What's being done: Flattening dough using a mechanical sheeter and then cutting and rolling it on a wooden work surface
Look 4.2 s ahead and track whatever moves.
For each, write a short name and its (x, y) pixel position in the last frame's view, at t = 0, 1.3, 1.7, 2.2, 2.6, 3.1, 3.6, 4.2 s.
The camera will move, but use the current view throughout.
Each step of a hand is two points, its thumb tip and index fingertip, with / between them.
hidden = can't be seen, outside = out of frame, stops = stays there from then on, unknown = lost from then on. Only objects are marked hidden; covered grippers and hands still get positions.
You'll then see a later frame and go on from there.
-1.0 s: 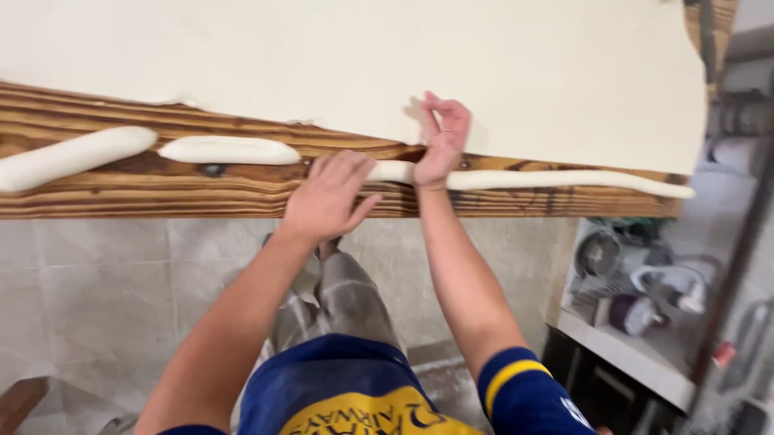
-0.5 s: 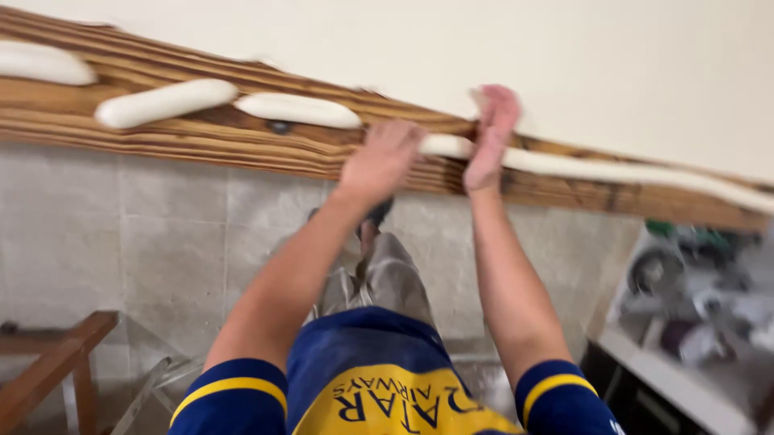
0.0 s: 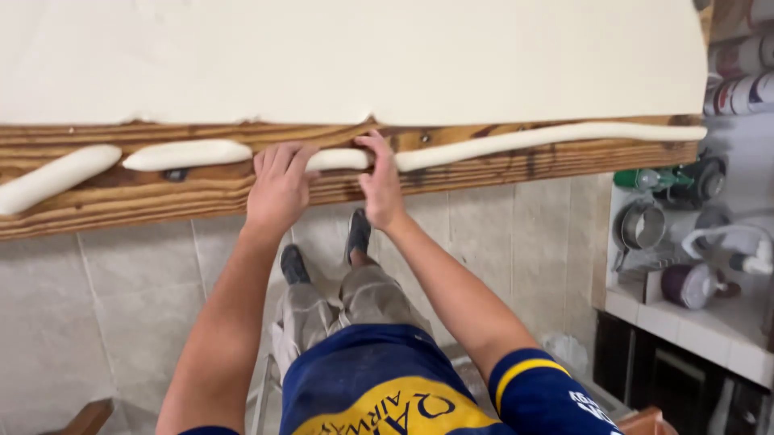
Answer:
long dough rope: (532, 137) (548, 140) (549, 137) (546, 138) (535, 139) (536, 141) (532, 139) (543, 137)
short curved dough piece: (317, 160) (303, 168) stops
left hand: (319, 177)/(314, 150) (390, 160)/(398, 139) (392, 163)/(399, 141) (415, 176)/(412, 146) (417, 179)/(417, 142) (419, 184)/(420, 152) (419, 187)/(416, 146) (421, 186)/(419, 140)
right hand: (364, 173)/(364, 137) (392, 172)/(468, 164) (423, 176)/(485, 155) (490, 132)/(471, 108) (474, 127)/(478, 89) (495, 112)/(476, 86) (468, 113)/(484, 65) (463, 139)/(487, 90)

